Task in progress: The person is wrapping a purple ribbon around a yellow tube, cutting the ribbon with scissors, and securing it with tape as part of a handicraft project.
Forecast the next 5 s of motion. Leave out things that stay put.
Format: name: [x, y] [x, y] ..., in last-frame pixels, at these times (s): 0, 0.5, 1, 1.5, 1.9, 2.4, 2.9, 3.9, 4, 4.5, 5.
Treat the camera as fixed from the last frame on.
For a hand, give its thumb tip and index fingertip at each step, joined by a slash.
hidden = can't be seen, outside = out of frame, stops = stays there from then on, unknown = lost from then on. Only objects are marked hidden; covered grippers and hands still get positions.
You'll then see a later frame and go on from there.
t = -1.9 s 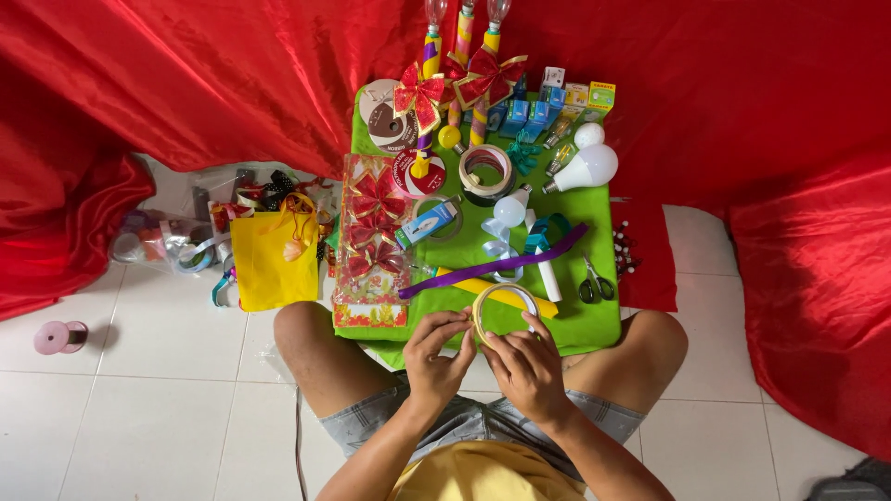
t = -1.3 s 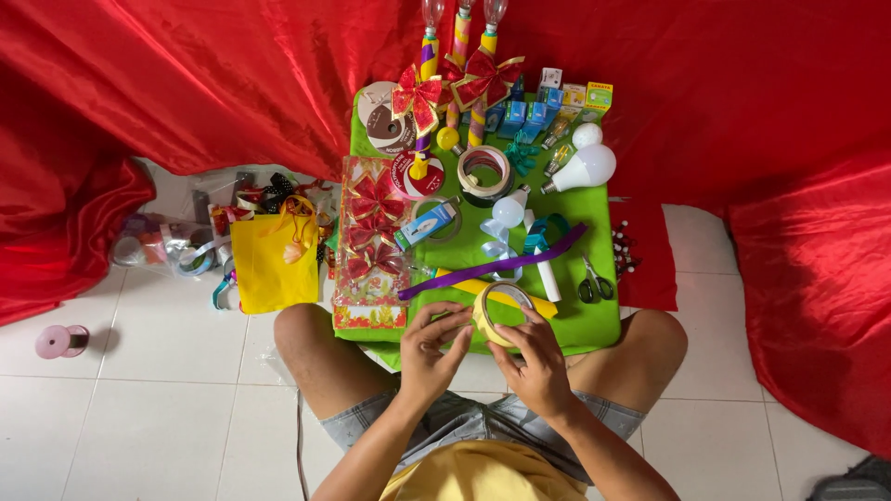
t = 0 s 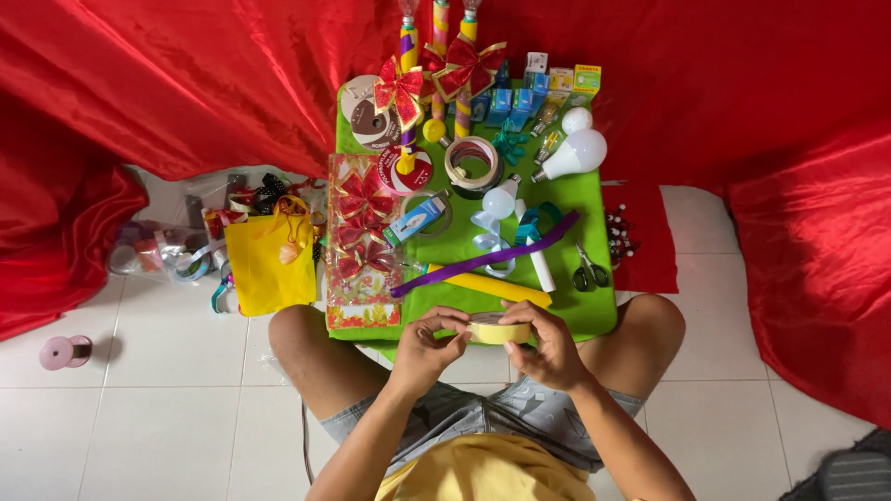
pale yellow masking tape roll: [498, 328] [481, 310] [475, 290] [484, 281] [482, 282] [487, 285] [488, 284] [490, 286] [491, 286] [498, 292] [501, 293]
black-handled scissors: [588, 271] [586, 268] [590, 272] [489, 357] [481, 348] [487, 342] stops
left hand: [468, 336]/[468, 331] [459, 320]/[460, 323] [451, 304]/[453, 304] [455, 301]/[458, 296] [451, 304]/[456, 301] [458, 306]/[462, 307] [462, 306]/[465, 308] [465, 307]/[466, 309] [466, 309]/[467, 309] [468, 312]/[472, 313] [473, 314]/[475, 313]
right hand: [505, 346]/[500, 324] [585, 279]/[584, 267] [585, 286]/[594, 268] [505, 372]/[487, 346] [499, 355]/[479, 338] [505, 348]/[481, 332] [506, 347]/[480, 330] [506, 347]/[484, 332] [507, 348]/[484, 332] [508, 351]/[488, 332] [504, 349]/[488, 324]

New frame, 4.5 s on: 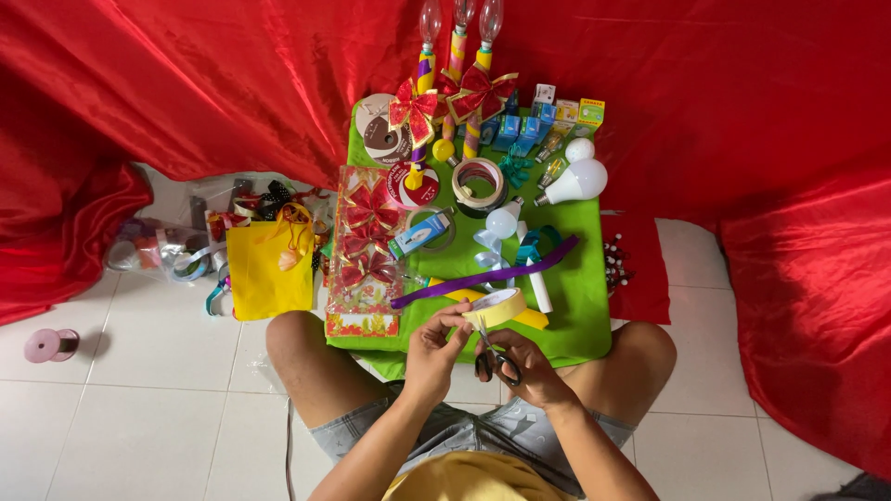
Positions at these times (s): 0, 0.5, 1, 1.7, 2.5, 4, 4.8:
pale yellow masking tape roll: [497, 308] [500, 309] [497, 308] [484, 308] [485, 321] [589, 273] [589, 273]
black-handled scissors: [491, 355] [490, 352] [489, 351] [514, 377] [580, 303] [589, 309] [589, 309]
small piece of masking tape: hidden hidden hidden hidden hidden [477, 321] [535, 311]
left hand: [467, 324]/[470, 326] [472, 327]/[474, 326] [471, 326]/[473, 326] [459, 324]/[461, 325] [458, 331]/[460, 331] [477, 325]/[477, 324] [406, 302]/[403, 291]
right hand: [504, 366]/[485, 346] [500, 364]/[485, 338] [494, 363]/[483, 339] [534, 394]/[508, 364] [562, 307]/[564, 292] [486, 326]/[482, 323] [535, 308]/[534, 304]

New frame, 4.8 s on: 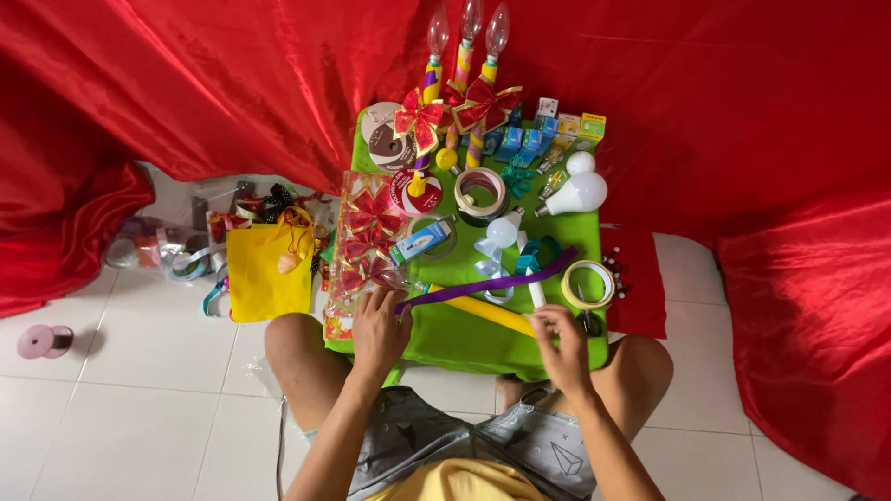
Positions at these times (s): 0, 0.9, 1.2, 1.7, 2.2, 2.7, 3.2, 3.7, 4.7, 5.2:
purple ribbon: [490, 285] [498, 283] [503, 287] [508, 287] [512, 287] [520, 287] [522, 286] [524, 286] [533, 279] [534, 279]
yellow tube with clear bulb tip: [483, 309] [470, 307] [469, 327] [470, 339] [475, 347] [484, 361] [497, 367] [499, 371] [469, 370] [467, 372]
small piece of masking tape: [535, 320] [474, 345] [474, 360] [473, 372] [478, 373] [465, 394] [479, 376] stops
left hand: [407, 307]/[403, 297] [419, 314]/[424, 309] [431, 312]/[431, 303] [435, 310]/[424, 302] [443, 310]/[433, 302] [462, 320]/[452, 309] [461, 326]/[462, 307] [473, 335]/[475, 326] stops
right hand: [535, 318]/[533, 313] [484, 345]/[480, 330] [481, 361]/[475, 349] [480, 371]/[470, 356] [487, 373]/[471, 368] [472, 390]/[471, 329] [488, 376]/[477, 320] [487, 379]/[476, 319] [488, 374]/[478, 328] [488, 374]/[475, 330]

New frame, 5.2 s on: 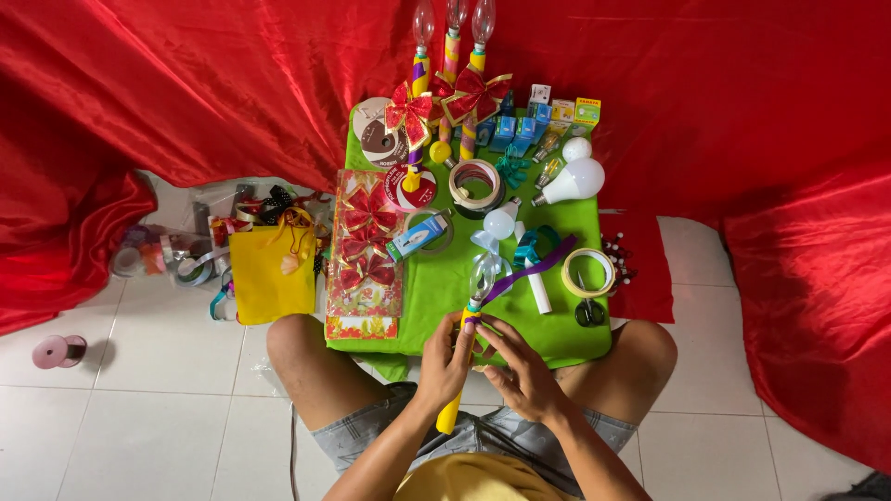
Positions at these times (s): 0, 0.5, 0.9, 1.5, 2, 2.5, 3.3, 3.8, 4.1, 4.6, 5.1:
purple ribbon: [529, 270] [527, 270] [524, 271] [523, 271] [523, 271] [525, 271] [537, 266] [536, 269] [515, 280] [507, 284] [509, 284]
yellow tube with clear bulb tip: [458, 367] [452, 373] [459, 352] [464, 342] [464, 341] [465, 340] [446, 380] [447, 375] [449, 374] [458, 356] [466, 361]
small piece of masking tape: [477, 367] [488, 334] [484, 327] [482, 325] hidden hidden hidden hidden hidden hidden hidden
left hand: [473, 327]/[478, 319] [481, 334]/[477, 325] [481, 338]/[471, 323] [478, 337]/[469, 323] [476, 337]/[468, 324] [477, 336]/[469, 322] [470, 336]/[480, 338] [479, 334]/[481, 341] [468, 325]/[474, 329] [427, 308]/[435, 305] [429, 310]/[436, 313]
right hand: [487, 367]/[473, 324] [498, 338]/[498, 329] [492, 330]/[489, 327] [481, 334]/[486, 331] [481, 332]/[481, 322] [486, 332]/[480, 321] [493, 349]/[478, 335] [498, 359]/[494, 345] [503, 348]/[505, 325] [459, 370]/[450, 366] [473, 375]/[461, 366]

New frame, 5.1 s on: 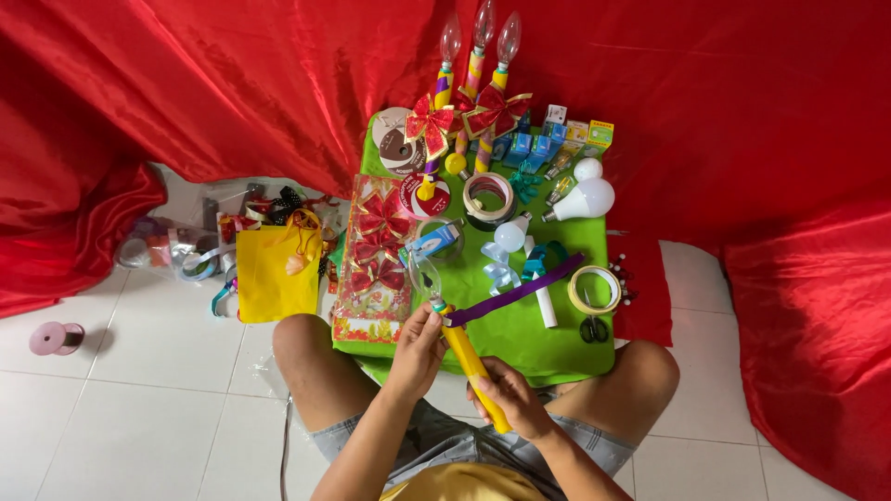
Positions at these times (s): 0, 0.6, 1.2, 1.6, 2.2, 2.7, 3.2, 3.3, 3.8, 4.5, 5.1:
purple ribbon: [518, 294] [520, 294] [518, 293] [519, 292] [511, 286] [510, 286] [506, 290] [507, 291] [505, 293] [501, 310] [501, 311]
yellow tube with clear bulb tip: [472, 367] [477, 364] [480, 358] [481, 357] [481, 345] stops
left hand: [438, 314]/[444, 318] [451, 322]/[456, 315] [448, 319]/[458, 306] [449, 319]/[460, 308] [435, 313]/[441, 298] [436, 314]/[441, 298] [441, 317]/[442, 299] [441, 317]/[442, 299] [444, 327]/[447, 298] [448, 332]/[445, 303] [444, 328]/[442, 306]
right hand: [478, 381]/[465, 372] [484, 381]/[474, 372] [486, 377]/[480, 360] [487, 377]/[483, 361] [527, 356]/[503, 384] [514, 372]/[497, 373] [509, 380]/[506, 357] [508, 382]/[506, 359] [514, 378]/[498, 366] [511, 379]/[509, 357] [510, 377]/[511, 355]

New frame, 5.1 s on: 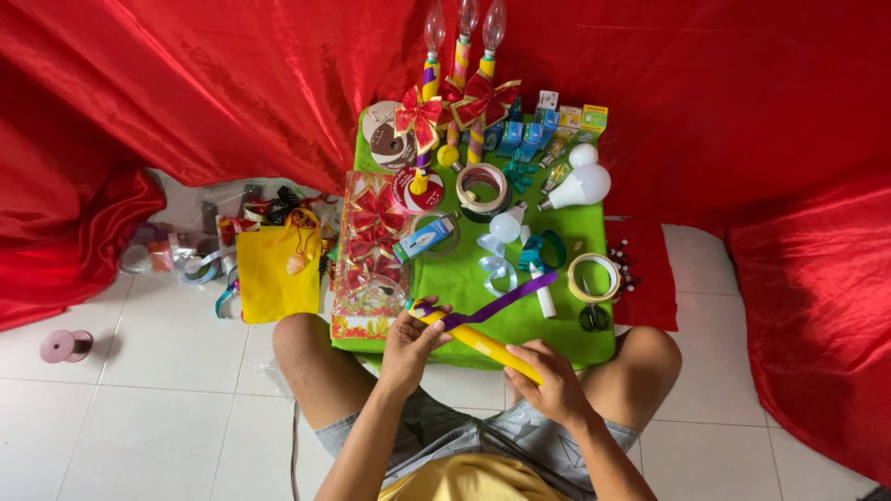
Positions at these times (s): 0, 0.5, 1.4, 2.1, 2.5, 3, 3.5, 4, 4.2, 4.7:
purple ribbon: [498, 303] [497, 307] [484, 331] [473, 341] [462, 333] [467, 333] [491, 334] [516, 337] [533, 338] [534, 340]
yellow tube with clear bulb tip: [479, 342] [485, 350] [503, 352] [490, 328] [465, 294] [443, 284] [445, 288] [467, 315] [471, 328] [484, 362]
left hand: [441, 324]/[438, 301] [442, 327]/[437, 307] [462, 349]/[453, 331] [436, 323]/[436, 306] [412, 305]/[407, 290] [400, 296]/[397, 287] [403, 300]/[398, 283] [431, 317]/[428, 301] [437, 328]/[430, 334] [446, 349]/[450, 334]
right hand: [510, 370]/[509, 348] [559, 329]/[540, 322] [493, 335]/[495, 327] [476, 357]/[475, 359] [478, 374]/[476, 373] [507, 382]/[504, 386] [558, 375]/[556, 368] [600, 359]/[589, 351] [623, 353]/[600, 341] [604, 331]/[597, 322]

